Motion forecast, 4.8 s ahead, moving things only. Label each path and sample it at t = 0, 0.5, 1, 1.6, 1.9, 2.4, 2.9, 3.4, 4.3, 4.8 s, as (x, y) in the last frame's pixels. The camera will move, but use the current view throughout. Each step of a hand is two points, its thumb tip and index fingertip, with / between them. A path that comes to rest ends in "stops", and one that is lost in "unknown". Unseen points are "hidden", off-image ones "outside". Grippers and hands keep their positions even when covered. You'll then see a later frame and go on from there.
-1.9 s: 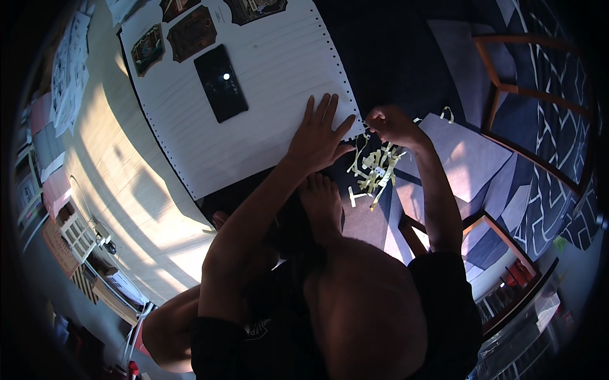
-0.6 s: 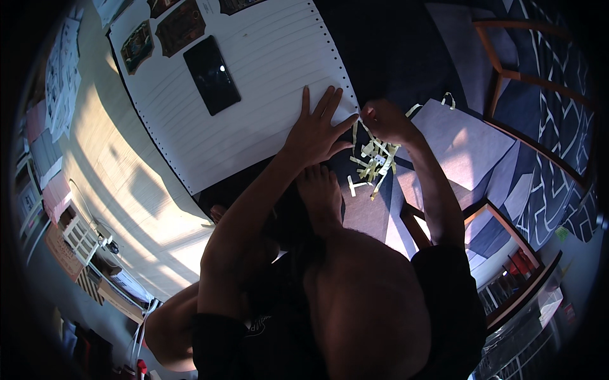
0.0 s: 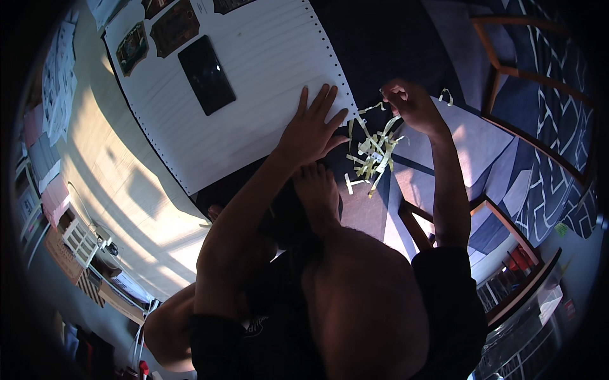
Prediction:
thin pale yellow paper strip: (372, 107) (367, 111) (355, 114) (358, 110) (352, 103) (362, 111) (360, 114) (357, 113) (357, 116) hidden
left hand: (348, 144)/(353, 115) (348, 136)/(350, 107) (337, 96)/(328, 79) (328, 100)/(318, 82) (312, 97)/(300, 78) (214, 80)/(199, 75) (214, 82)/(194, 81) (208, 87)/(195, 80) (206, 85)/(200, 95) (214, 81)/(184, 89)
right hand: (386, 94)/(382, 96) (373, 102)/(368, 87) (360, 118)/(346, 90) (345, 110)/(335, 86) (344, 101)/(336, 77) (351, 105)/(346, 84) (346, 107)/(343, 89) (342, 108)/(339, 90) (341, 111)/(340, 94) (341, 112)/(340, 97)

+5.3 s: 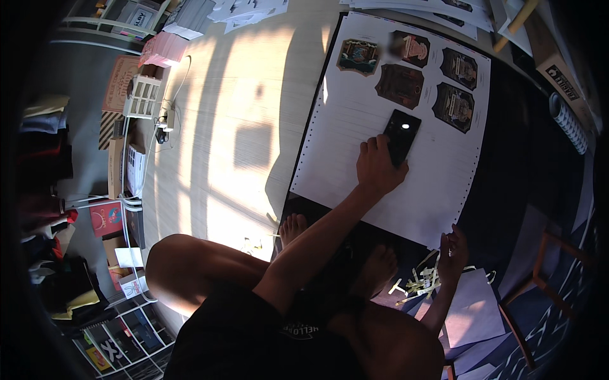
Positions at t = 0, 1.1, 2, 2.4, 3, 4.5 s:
black smartphone: (400, 136) hidden (482, 227) stops
left hand: (403, 165)/(387, 140) (473, 253)/(477, 243) (326, 187)/(319, 152) (330, 189)/(324, 153) (446, 166)/(455, 135) unknown
right hand: (443, 237)/(452, 226) (511, 249)/(512, 246) (416, 226)/(438, 200) (435, 214)/(450, 198) (478, 150)/(483, 149) (442, 257)/(444, 253)

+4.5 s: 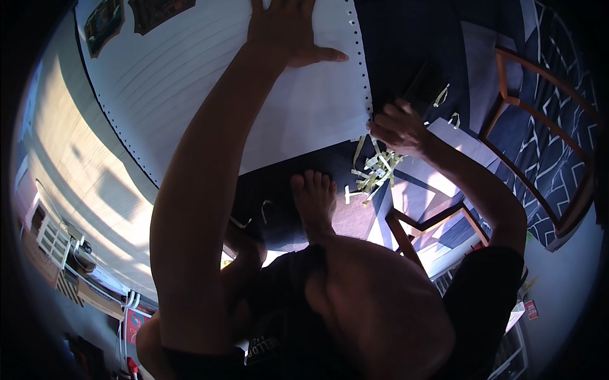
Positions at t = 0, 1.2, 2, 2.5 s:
right hand: (378, 132)/(377, 129) (377, 92)/(371, 89) (318, 91)/(323, 96) (124, 93)/(123, 85)

